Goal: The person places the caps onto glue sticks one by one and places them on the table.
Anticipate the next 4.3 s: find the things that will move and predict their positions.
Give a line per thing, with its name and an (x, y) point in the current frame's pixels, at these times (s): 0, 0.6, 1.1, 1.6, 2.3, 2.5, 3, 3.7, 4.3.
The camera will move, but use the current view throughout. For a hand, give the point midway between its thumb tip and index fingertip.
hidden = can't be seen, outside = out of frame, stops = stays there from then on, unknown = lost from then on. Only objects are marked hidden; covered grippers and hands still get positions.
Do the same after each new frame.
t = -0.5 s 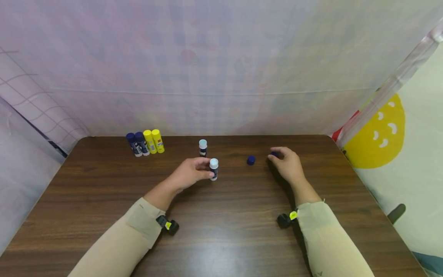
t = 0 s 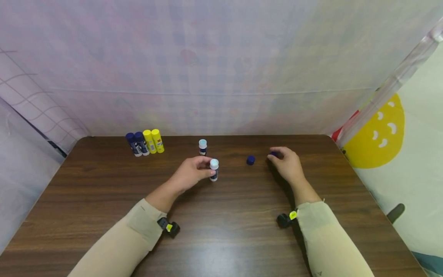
dark blue cap: (274, 154) (274, 154) (274, 154) (274, 154) (269, 150) (266, 149) (257, 150) (242, 155) (232, 160)
right hand: (275, 152) (275, 152) (275, 152) (274, 151) (269, 148) (267, 148) (261, 146) (247, 152) (238, 157)

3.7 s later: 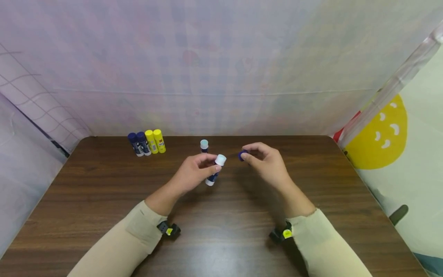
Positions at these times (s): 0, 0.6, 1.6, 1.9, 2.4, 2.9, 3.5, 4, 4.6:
dark blue cap: (243, 155) (234, 160) (228, 165) (227, 166) (227, 167) (227, 167) (227, 165) (226, 162) hidden
left hand: (227, 162) (230, 165) (232, 170) (231, 170) (231, 170) (232, 169) (231, 168) (230, 166) unknown
right hand: (248, 152) (240, 157) (233, 162) (233, 163) (232, 163) (233, 162) (232, 161) (233, 156) unknown

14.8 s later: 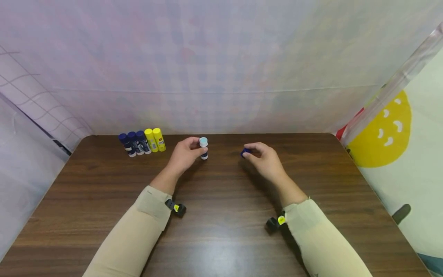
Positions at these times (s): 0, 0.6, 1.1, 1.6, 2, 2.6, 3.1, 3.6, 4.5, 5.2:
blue glue stick: (204, 148) (203, 147) (205, 149) (204, 153) (208, 156) (214, 159) (216, 162) stops
dark blue cap: (246, 152) (245, 151) (245, 145) (244, 143) (241, 144) (233, 148) (231, 151) (229, 155) stops
left hand: (212, 145) (211, 142) (214, 143) (215, 146) (221, 150) (227, 156) (230, 159) stops
right hand: (250, 150) (248, 148) (250, 142) (249, 141) (247, 141) (240, 147) (237, 149) (235, 151) (232, 155) (232, 155)

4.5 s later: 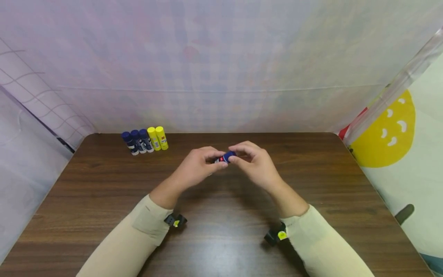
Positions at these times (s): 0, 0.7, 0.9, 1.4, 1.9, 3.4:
blue glue stick: (220, 162) (220, 162) (219, 162) (206, 159) (187, 158) hidden
dark blue cap: (230, 157) (230, 156) (229, 156) (215, 153) (191, 149) hidden
left hand: (234, 160) (235, 160) (233, 160) (220, 157) (198, 153) unknown

